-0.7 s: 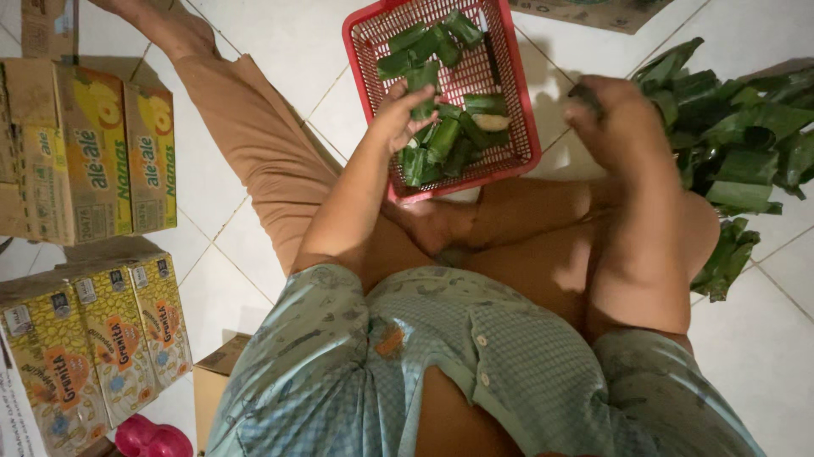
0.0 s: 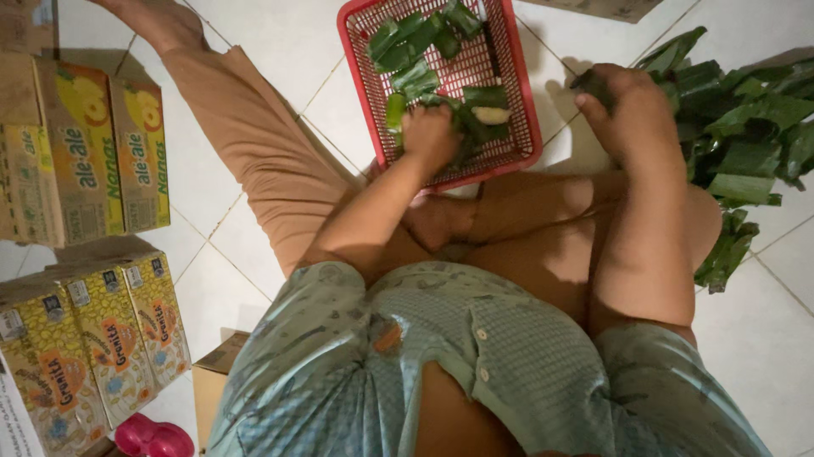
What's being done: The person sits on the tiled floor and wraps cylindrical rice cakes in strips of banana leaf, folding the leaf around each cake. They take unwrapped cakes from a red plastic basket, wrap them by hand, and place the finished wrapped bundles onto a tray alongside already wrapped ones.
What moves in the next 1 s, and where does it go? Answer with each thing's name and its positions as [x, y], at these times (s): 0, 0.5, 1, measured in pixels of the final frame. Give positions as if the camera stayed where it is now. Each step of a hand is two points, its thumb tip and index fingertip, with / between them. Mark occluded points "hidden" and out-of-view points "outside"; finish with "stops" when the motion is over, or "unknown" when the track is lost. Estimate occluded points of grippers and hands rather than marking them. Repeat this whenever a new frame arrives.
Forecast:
banana leaf strip: [593, 88] [479, 122] [487, 111]
left hand: [461, 134]/[446, 114] [490, 139]/[477, 76] [489, 125]/[481, 78]
right hand: [581, 101]/[601, 70] [496, 132]/[493, 91] [520, 100]/[519, 89]

